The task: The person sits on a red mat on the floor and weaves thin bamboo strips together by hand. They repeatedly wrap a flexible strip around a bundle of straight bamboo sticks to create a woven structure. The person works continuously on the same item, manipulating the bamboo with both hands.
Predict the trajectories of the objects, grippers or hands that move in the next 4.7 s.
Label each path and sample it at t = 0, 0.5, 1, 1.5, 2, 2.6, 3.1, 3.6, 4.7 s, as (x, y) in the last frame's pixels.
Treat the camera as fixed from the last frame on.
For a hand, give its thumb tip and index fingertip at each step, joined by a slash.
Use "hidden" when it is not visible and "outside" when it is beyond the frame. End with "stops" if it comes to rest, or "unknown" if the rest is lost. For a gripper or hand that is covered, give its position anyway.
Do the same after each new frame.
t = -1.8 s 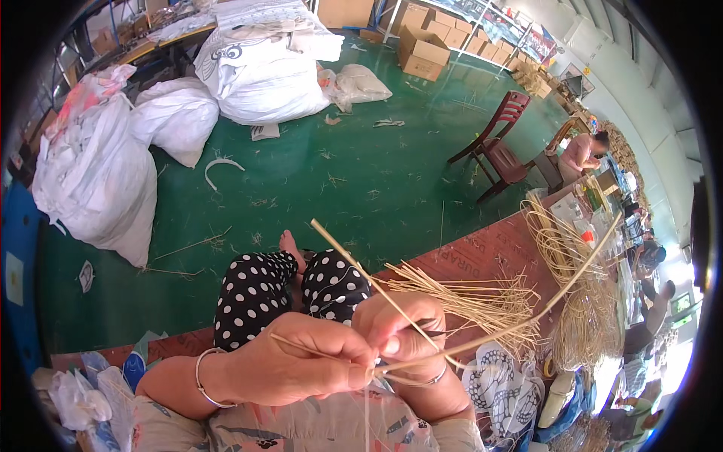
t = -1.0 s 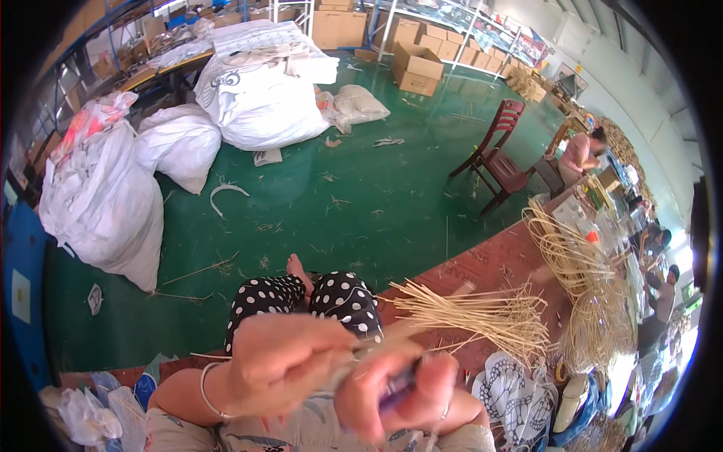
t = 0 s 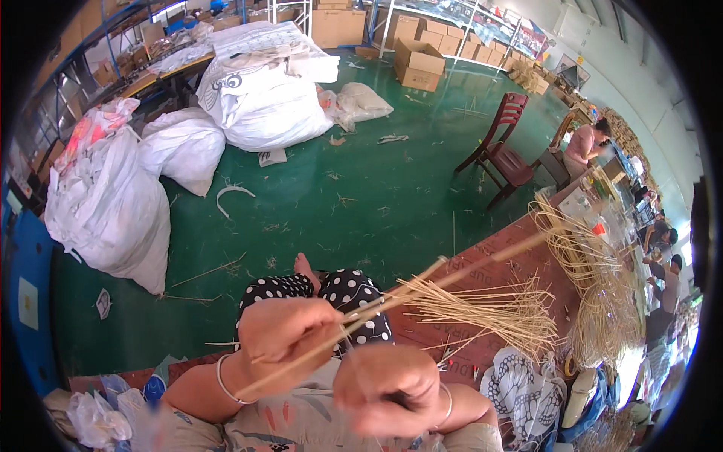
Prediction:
tied bamboo strip frame: (395, 301) (397, 423) (415, 381) (416, 329) (393, 298) (400, 427) (390, 317) (401, 282) (394, 296)
small black thread snips: (395, 399) (420, 400) (447, 399) (412, 362) hidden hidden (386, 381) hidden (474, 290)
white thread: (348, 341) (357, 376) (367, 409) (362, 390) (349, 394) (355, 395) (361, 396) (352, 388) (376, 435)
left hand: (341, 329)/(339, 324) (346, 420)/(358, 406) (342, 381)/(345, 369) (346, 354)/(341, 345) (336, 323)/(333, 321) (347, 417)/(352, 404) (344, 355)/(341, 346) (342, 347)/(342, 316) (347, 346)/(353, 328)
right hand: (352, 422)/(354, 404) (350, 432)/(351, 418) (393, 395)/(400, 373) (361, 345)/(372, 340) (347, 335)/(351, 330) outside/(362, 448) (354, 350)/(354, 340) (354, 365)/(376, 315) (444, 285)/(451, 282)

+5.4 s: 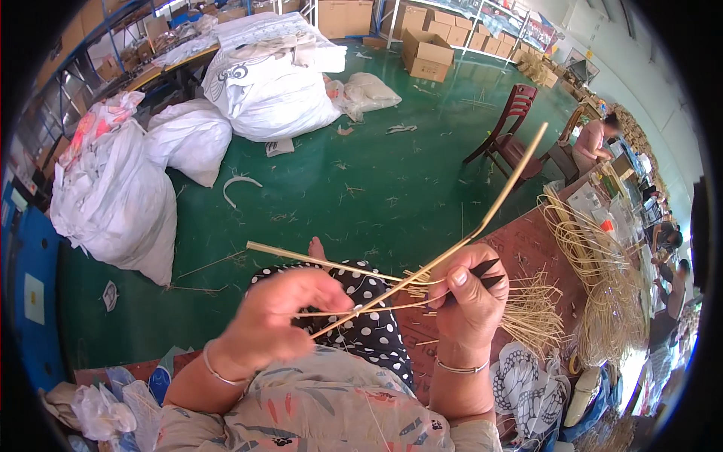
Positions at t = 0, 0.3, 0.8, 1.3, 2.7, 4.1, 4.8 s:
tied bamboo strip frame: (407, 281) (392, 289) (414, 327) (435, 363) (416, 359) (122, 305) (409, 418)
small black thread snips: (477, 277) (467, 287) hidden hidden (439, 329) hidden hidden
white thread: hidden hidden hidden (382, 414) (353, 415) hidden (372, 429)
left hand: (315, 339)/(334, 284) (338, 313)/(350, 276) (360, 433)/(373, 416) (373, 395)/(372, 373) (356, 391)/(352, 380) (124, 321)/(125, 325) (341, 413)/(336, 397)
right hand: (455, 270)/(458, 270) (442, 280)/(445, 283) (436, 426)/(417, 412) (384, 360)/(380, 351) (485, 369)/(474, 321) outside (359, 424)/(372, 411)

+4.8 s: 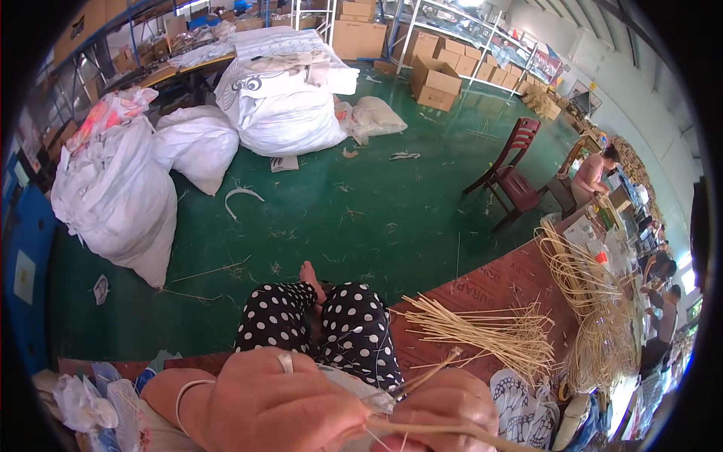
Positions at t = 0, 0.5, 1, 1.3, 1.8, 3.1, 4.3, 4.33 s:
tied bamboo strip frame: (424, 427) (397, 306) (423, 416) (404, 432) (415, 349) (422, 387) (380, 302) (380, 301)
white thread: (381, 441) (351, 398) (397, 430) (378, 437) (367, 415) (417, 405) (337, 395) (336, 395)
left hand: (358, 424)/(356, 408) (337, 330)/(339, 331) (351, 413)/(359, 401) (351, 425)/(358, 412) (349, 373)/(350, 366) (349, 387)/(361, 380) (336, 339)/(338, 332) (336, 340)/(339, 334)
right hand: (369, 436)/(382, 423) (349, 334)/(355, 330) outside (378, 434)/(398, 423) (366, 374)/(376, 367) outside (351, 415)/(342, 407) (353, 410)/(343, 404)

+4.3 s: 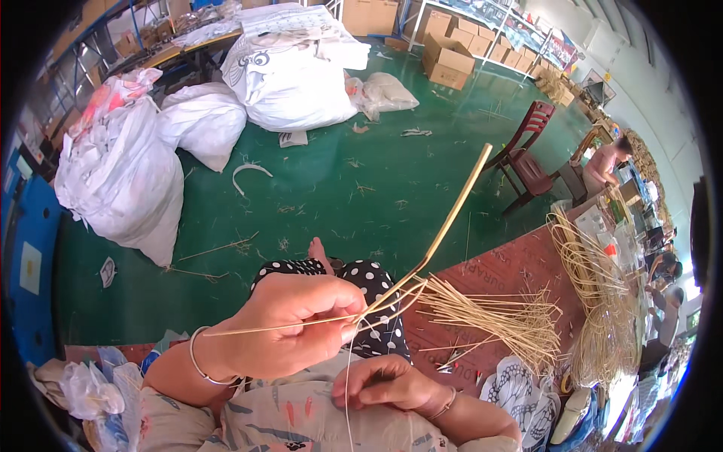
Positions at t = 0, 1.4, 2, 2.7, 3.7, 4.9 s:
tied bamboo strip frame: (398, 285) (403, 284) (386, 262) (405, 250) (406, 267) (423, 272)
small black thread snips: hidden (438, 315) (416, 305) (394, 295) (395, 306) (417, 307)
white thread: (347, 384) (388, 326) hidden hidden hidden hidden
left hand: (349, 327)/(352, 320) (360, 341)/(370, 322) (301, 321)/(314, 323) (301, 337)/(300, 333) (299, 352)/(299, 347) (352, 333)/(354, 306)
right hand: (363, 398)/(353, 391) (405, 326)/(425, 292) (414, 274)/(419, 272) (360, 309)/(354, 291) (361, 323)/(352, 302) (373, 320)/(371, 311)

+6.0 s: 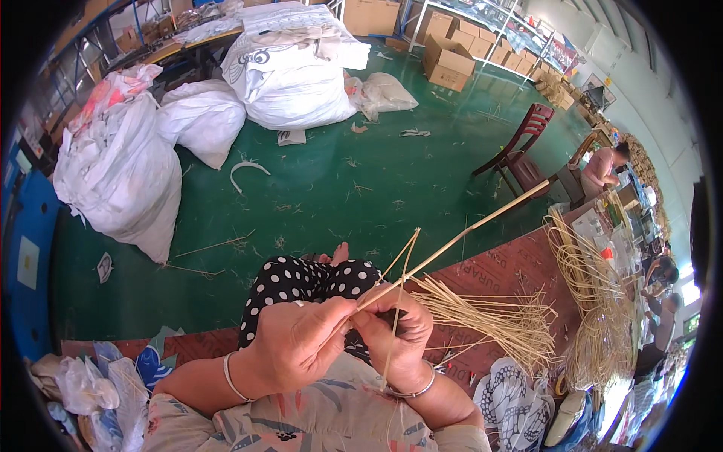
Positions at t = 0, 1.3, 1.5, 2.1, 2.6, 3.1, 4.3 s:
tied bamboo strip frame: (403, 278) (384, 247) (385, 261) (388, 276) (386, 273) (386, 278) (369, 263)
small black thread snips: (393, 320) (364, 308) (362, 307) (356, 313) (356, 316) (356, 316) (377, 317)
left hand: (344, 321)/(352, 305) (336, 314)/(341, 290) (331, 312)/(339, 294) (325, 316)/(336, 303) (325, 315)/(335, 301) (319, 318)/(334, 302) (323, 314)/(328, 296)
right hand: (357, 315)/(362, 315) (345, 313)/(361, 299) (345, 320)/(356, 301) (351, 327)/(350, 304) (349, 331)/(352, 310) (350, 333)/(349, 308) (340, 323)/(354, 297)

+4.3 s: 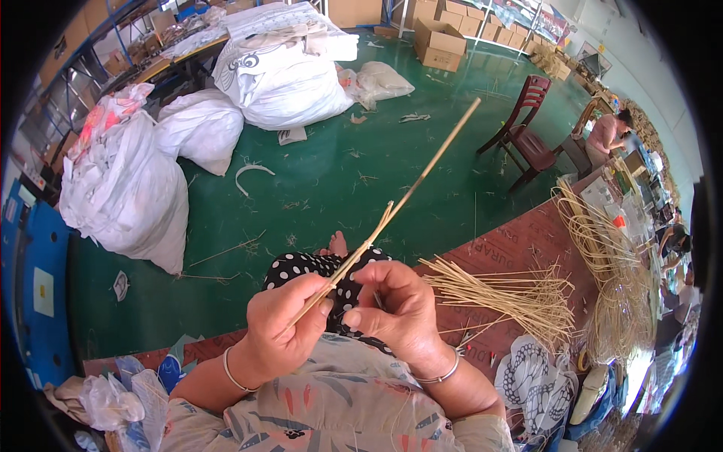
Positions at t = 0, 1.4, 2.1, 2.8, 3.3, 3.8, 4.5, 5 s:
tied bamboo strip frame: (367, 245) (386, 254) (380, 248) (375, 232) (380, 240) (381, 243) (371, 247) (390, 256)
small black thread snips: (381, 301) (384, 294) (381, 287) (367, 295) (369, 297) (368, 296) (383, 290) (384, 294)
left hand: (326, 301)/(328, 282) (344, 302)/(341, 289) (338, 305)/(334, 294) (336, 297)/(335, 281) (337, 299)/(339, 280) (336, 298)/(339, 281) (338, 298)/(335, 282) (344, 307)/(344, 291)
right hand: (344, 309)/(356, 282) (347, 296)/(350, 292) (352, 294)/(357, 287) (349, 308)/(356, 280) (348, 305)/(351, 288) (345, 305)/(350, 288) (351, 299)/(357, 282) (350, 298)/(353, 293)

